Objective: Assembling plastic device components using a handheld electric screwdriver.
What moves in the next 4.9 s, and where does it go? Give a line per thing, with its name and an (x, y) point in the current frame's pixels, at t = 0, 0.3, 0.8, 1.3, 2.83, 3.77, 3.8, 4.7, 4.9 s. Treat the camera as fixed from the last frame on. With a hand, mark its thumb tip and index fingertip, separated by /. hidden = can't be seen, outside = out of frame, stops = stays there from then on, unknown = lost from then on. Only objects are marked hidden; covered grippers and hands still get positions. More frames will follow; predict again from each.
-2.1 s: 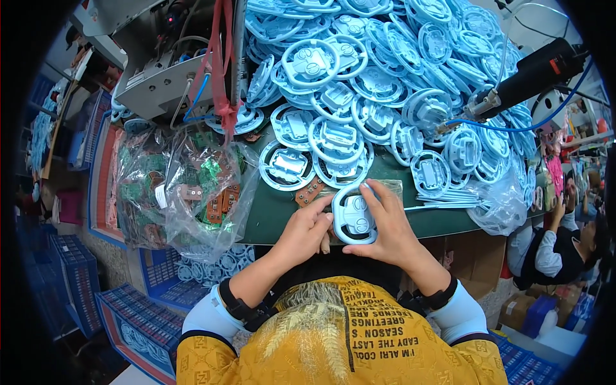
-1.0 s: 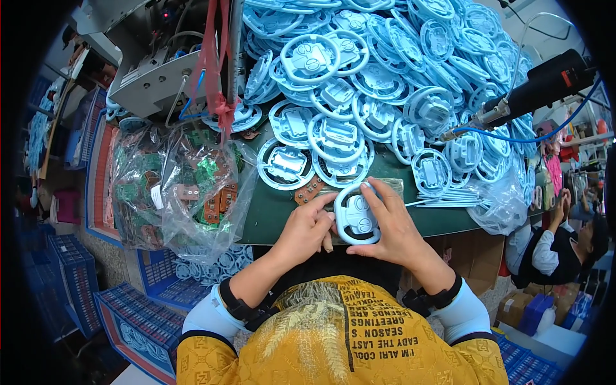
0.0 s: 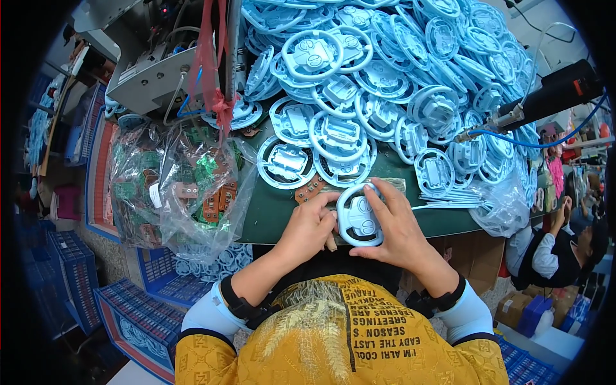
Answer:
black electric screwdriver: (547, 97) (547, 97) (547, 97) (565, 88) (564, 111) (561, 135) (556, 133) (602, 206) (592, 185)
left hand: (335, 212)/(341, 198) (336, 213)/(340, 198) (343, 209)/(344, 201) (338, 222)/(351, 210) (353, 246)/(363, 197) (348, 240)/(334, 177) (348, 240)/(334, 177) (347, 241)/(355, 201) (347, 241)/(357, 199)
right hand: (357, 252)/(367, 187) (356, 250)/(367, 188) (348, 247)/(366, 187) (522, 90)/(524, 72) (468, 97)/(480, 69) (439, 102)/(451, 65) (436, 103)/(447, 67) (512, 133)/(519, 97) (499, 125)/(509, 91)

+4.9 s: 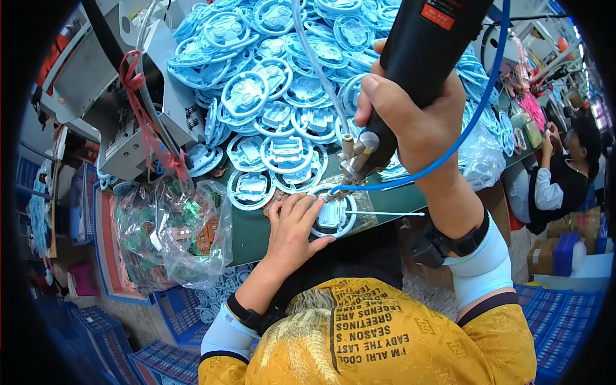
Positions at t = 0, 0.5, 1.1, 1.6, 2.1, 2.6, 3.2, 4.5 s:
light blue toy steering wheel with antenna: (330, 212) (332, 206) (333, 196) (332, 198) (330, 197) (323, 211) (321, 209) (318, 214)
black electric screwdriver: (416, 63) (434, 64) (442, 73) (457, 89) (426, 104) (482, 94) (447, 88) (449, 18)
left hand: (328, 241)/(321, 201) (335, 236)/(325, 191) (339, 226)/(325, 180) (339, 225)/(325, 181) (342, 226)/(326, 181) (329, 239)/(315, 194) (344, 236)/(352, 217) (320, 236)/(313, 197)
right hand: (365, 83)/(372, 51) (386, 70)/(393, 36) (384, 98)/(389, 65) (394, 110)/(396, 50) (357, 136)/(366, 95) (442, 95)/(435, 47) (399, 103)/(403, 64) (468, 76)/(475, 59)

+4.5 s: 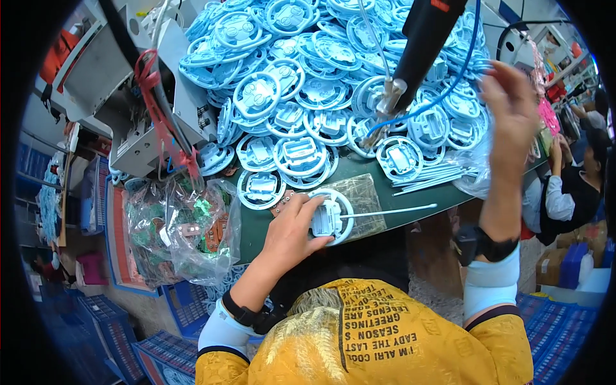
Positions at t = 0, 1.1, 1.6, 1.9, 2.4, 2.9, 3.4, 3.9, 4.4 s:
light blue toy steering wheel with antenna: (326, 218) (291, 237) (289, 228) (283, 227) (263, 240) (285, 227) (284, 214) (284, 188) (311, 206)
left hand: (327, 239)/(321, 200) (281, 252)/(281, 228) (290, 243)/(284, 219) (272, 238)/(284, 227) (228, 248)/(279, 239) (300, 249)/(289, 228) (282, 226)/(274, 200) (310, 241)/(245, 159) (314, 230)/(309, 168)
right hand: (481, 80)/(488, 62) (292, 267)/(311, 258) (310, 214)/(314, 218) (317, 215)/(319, 215) (298, 252)/(290, 223) (308, 248)/(309, 232) (303, 229)/(306, 208) (316, 221)/(317, 212) (334, 213)/(330, 224)

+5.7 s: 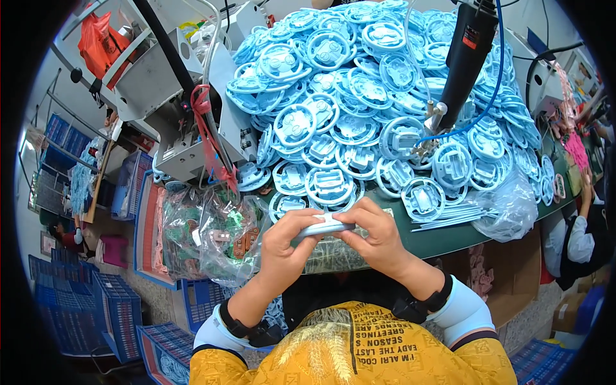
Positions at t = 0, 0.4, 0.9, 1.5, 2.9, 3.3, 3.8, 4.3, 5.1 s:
light blue toy steering wheel with antenna: (323, 227) (331, 239) (331, 235) (347, 235) (336, 247) (336, 247) (336, 247) (336, 247) (340, 244)
black electric screwdriver: (464, 60) (464, 60) (464, 60) (443, 98) (428, 120) (452, 48) (443, 93) (477, 96) (419, 134)
left hand: (318, 235)/(321, 222) (334, 253)/(332, 236) (336, 259)/(335, 241) (356, 258)/(356, 227) (343, 170)/(299, 96) (393, 113)/outside (367, 216)/(357, 200) (360, 204)/(354, 199) (345, 261)/(347, 225)
right hand: (342, 235)/(336, 215) (342, 248)/(337, 232) (428, 200)/(443, 181) (419, 96)/(417, 56) (375, 149)/(396, 105) (381, 135)/(408, 89) (415, 81)/(419, 50) (470, 59)/(467, 26) (382, 154)/(392, 114)

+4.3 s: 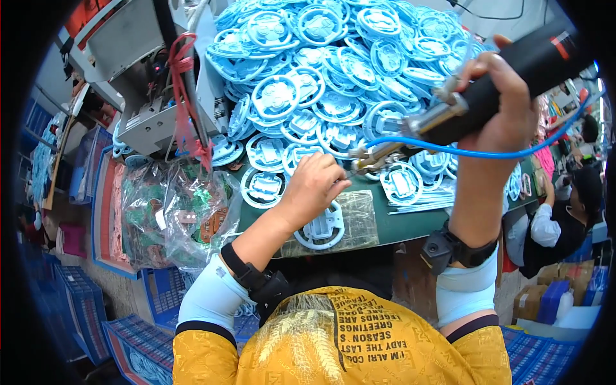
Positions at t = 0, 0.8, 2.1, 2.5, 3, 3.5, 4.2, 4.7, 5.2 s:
black electric screwdriver: (491, 94) (445, 116) (402, 108) (399, 109) (365, 95) (395, 106) (410, 83) (404, 88) (381, 90)
left hand: (343, 184)/(338, 178) (323, 243)/(327, 205) (319, 238)/(314, 203) (310, 252)/(306, 204) (312, 247)/(307, 208) (399, 169)/(437, 49) (461, 117)/(459, 2) (457, 123)/outside (321, 248)/(330, 216)
right hand: (500, 64)/(492, 35) (398, 131)/(409, 94) (348, 142)/(372, 103) (354, 139)/(380, 107) (331, 145)/(359, 88) (356, 148)/(382, 107) (347, 152)/(389, 105) (343, 160)/(389, 107) (354, 143)/(389, 102)

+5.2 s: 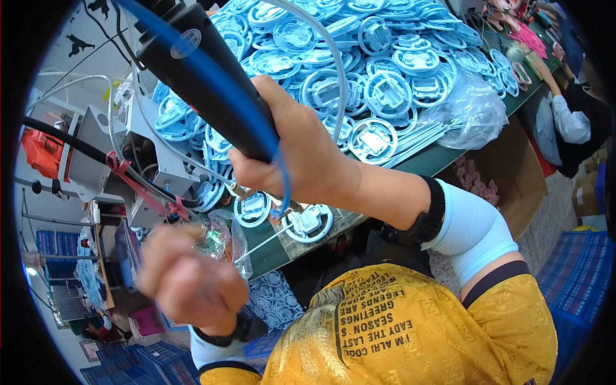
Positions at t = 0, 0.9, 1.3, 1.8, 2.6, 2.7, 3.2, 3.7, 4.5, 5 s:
light blue toy steering wheel with antenna: (308, 220) (311, 214) (313, 217) (311, 209) (314, 206) (312, 206) (308, 220) (308, 220) (307, 219) (288, 209)
black electric screwdriver: (223, 101) (261, 87) (241, 98) (257, 84) (271, 80) (269, 78) (246, 90) (241, 87) (249, 55) (321, 14)
left hand: (232, 253)/(187, 234) (330, 225)/(306, 198) (325, 226)/(300, 195) (328, 217)/(306, 198) (332, 216)/(311, 197) (327, 215)/(307, 197) (250, 80)/(197, 39) (232, 253)/(195, 247) (311, 230)/(296, 199) (292, 230)/(278, 185)
right hand: (234, 155)/(237, 104) (251, 143)/(257, 90) (245, 158)/(250, 109) (249, 137)/(255, 89) (255, 132)/(265, 92) (254, 132)/(262, 92) (243, 157)/(251, 95) (239, 141)/(245, 90) (233, 116)/(246, 59) (298, 57)/(313, 26)

